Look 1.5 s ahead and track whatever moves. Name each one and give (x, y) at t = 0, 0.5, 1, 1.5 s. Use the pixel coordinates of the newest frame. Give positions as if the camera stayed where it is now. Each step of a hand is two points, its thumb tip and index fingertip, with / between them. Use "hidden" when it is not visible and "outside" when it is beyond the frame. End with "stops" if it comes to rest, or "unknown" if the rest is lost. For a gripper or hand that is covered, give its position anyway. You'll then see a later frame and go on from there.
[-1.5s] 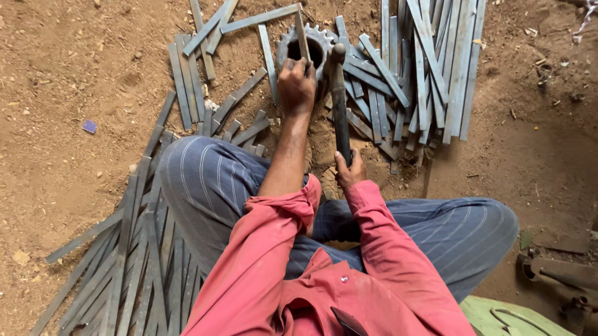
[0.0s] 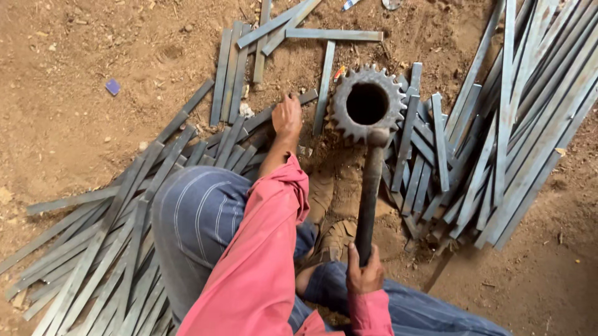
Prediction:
hammer with dark handle: (369, 201) (372, 196) (374, 191) (376, 180)
short flat metal strip: (324, 86) (324, 86) (322, 78) (370, 104)
left hand: (293, 102)/(292, 96) (305, 116)/(306, 116) (322, 98)/(321, 101) (358, 132)/(363, 138)
right hand: (354, 242)/(360, 244) (356, 241)/(358, 248) (359, 236)/(360, 242) (358, 224)/(357, 228)

